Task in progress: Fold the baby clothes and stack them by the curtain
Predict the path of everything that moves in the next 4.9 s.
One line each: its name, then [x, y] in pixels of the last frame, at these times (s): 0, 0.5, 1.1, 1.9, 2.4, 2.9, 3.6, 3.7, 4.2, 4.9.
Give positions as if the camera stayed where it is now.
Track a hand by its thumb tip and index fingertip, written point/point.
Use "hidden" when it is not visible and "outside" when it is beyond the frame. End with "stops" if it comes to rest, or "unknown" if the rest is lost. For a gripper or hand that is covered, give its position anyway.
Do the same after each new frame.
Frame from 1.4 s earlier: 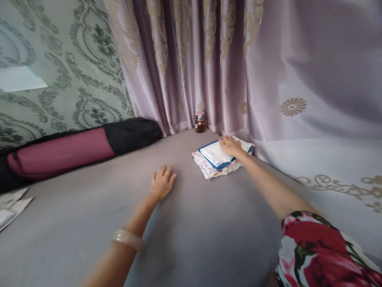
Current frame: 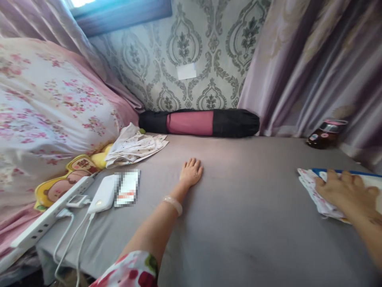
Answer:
white printed baby wrap shirt: [137, 147] [137, 147] [137, 147] [137, 147] [137, 146] [139, 144] [183, 151] [189, 152] [200, 165] [204, 165]
left hand: [202, 167]/[200, 161] [202, 167]/[200, 161] [201, 167]/[199, 161] [120, 151]/[121, 148] [120, 153]/[118, 154] [139, 129]/[138, 133] [184, 125]/[180, 127] [189, 127]/[186, 123] [212, 150]/[215, 142] [202, 165]/[207, 147]
right hand: [317, 175]/[327, 174] [288, 175]/[290, 164] [208, 182]/[210, 174] [208, 183]/[210, 174] [208, 183]/[210, 174] [208, 183]/[210, 174] [209, 181]/[207, 174] [210, 179]/[206, 173] [210, 178]/[205, 169] [213, 175]/[208, 169]

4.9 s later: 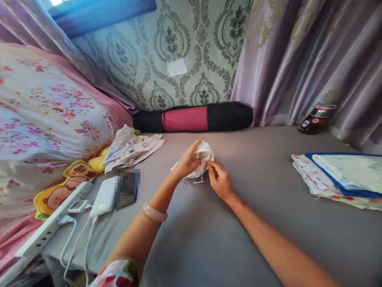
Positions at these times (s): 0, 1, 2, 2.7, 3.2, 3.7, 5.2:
white printed baby wrap shirt: [202, 159] [209, 171] [212, 183] [209, 183] [211, 183] [213, 182] [216, 134]
left hand: [199, 160]/[202, 141] [179, 152]/[178, 155] [137, 190]/[129, 188] [138, 187]/[138, 189] [187, 169]/[188, 168] [190, 173]/[190, 171] unknown
right hand: [211, 168]/[205, 163] [237, 149]/[232, 152] [225, 166]/[227, 166] [226, 165]/[226, 166] [222, 166]/[223, 170] [226, 165]/[225, 166] [253, 106]/[251, 112]

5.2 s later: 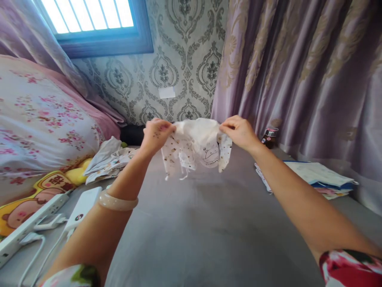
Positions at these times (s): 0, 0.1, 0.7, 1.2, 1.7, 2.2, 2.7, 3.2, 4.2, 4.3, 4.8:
white printed baby wrap shirt: [197, 144] [198, 146] [196, 149] [196, 153] [196, 152] [192, 176] [198, 200] [199, 204] [196, 185] [197, 186] [195, 182]
right hand: [219, 125]/[219, 129] [218, 124]/[218, 128] [217, 128]/[216, 130] [218, 129]/[217, 131] [221, 128]/[217, 130] [224, 135]/[222, 138] [210, 169]/[209, 172] [205, 172]/[205, 174] [203, 161]/[204, 162] [203, 161]/[203, 162] [227, 167]/[225, 168]

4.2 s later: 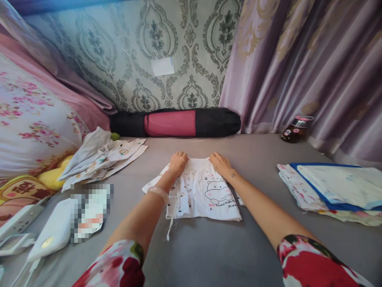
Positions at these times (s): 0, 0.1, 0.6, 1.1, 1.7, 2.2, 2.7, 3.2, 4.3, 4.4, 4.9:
left hand: [188, 158]/[186, 160] [187, 159]/[186, 160] [158, 166]/[158, 174] [150, 178]/[151, 179] [151, 179]/[149, 185] [149, 183]/[150, 186] [148, 182]/[147, 181] [143, 175]/[144, 172] [143, 168]/[144, 167] [142, 168]/[144, 166] [172, 164]/[175, 159]
right hand: [210, 159]/[210, 160] [210, 159]/[210, 160] [241, 169]/[239, 170] [251, 177]/[248, 174] [239, 202]/[236, 188] [244, 200]/[240, 197] [265, 176]/[265, 172] [258, 182]/[251, 176] [265, 183]/[257, 173] [265, 183]/[257, 173] [225, 167]/[220, 161]

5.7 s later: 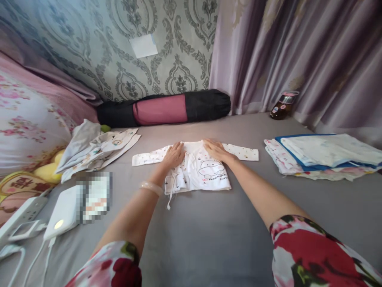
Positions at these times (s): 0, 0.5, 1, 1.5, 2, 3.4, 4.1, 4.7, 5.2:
white printed baby wrap shirt: [196, 166] [188, 166] [188, 166] [191, 166] [190, 165] [194, 165] stops
left hand: [183, 152]/[184, 145] [166, 174]/[165, 175] [166, 181]/[166, 177] [193, 180]/[187, 177] [182, 185]/[184, 183] [176, 180]/[180, 176] [191, 178]/[189, 171] [185, 178]/[188, 173] [184, 179]/[188, 177]
right hand: [205, 146]/[202, 142] [192, 177]/[190, 171] [197, 170]/[196, 171] [197, 169]/[195, 165] [196, 168]/[194, 163] [188, 185]/[183, 186] [226, 193]/[222, 178] [229, 189]/[223, 184] [228, 195]/[220, 191]

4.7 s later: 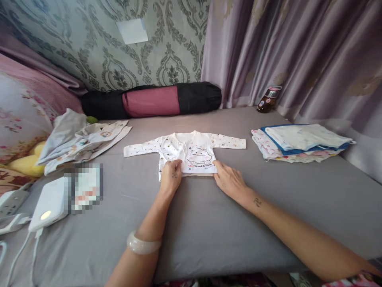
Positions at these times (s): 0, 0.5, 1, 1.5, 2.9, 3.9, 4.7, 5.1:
left hand: [179, 165]/[182, 161] [178, 167]/[181, 165] [222, 177]/[217, 174] [218, 173]/[216, 176] [162, 166]/[160, 167] [175, 159]/[172, 164] [178, 163]/[178, 166] [177, 163]/[177, 166]
right hand: [219, 173]/[215, 170] [219, 178]/[212, 176] [220, 147]/[214, 147] [221, 144]/[215, 146] [180, 144]/[181, 141] [187, 139]/[184, 140] [190, 143]/[185, 142] [188, 139]/[186, 139]

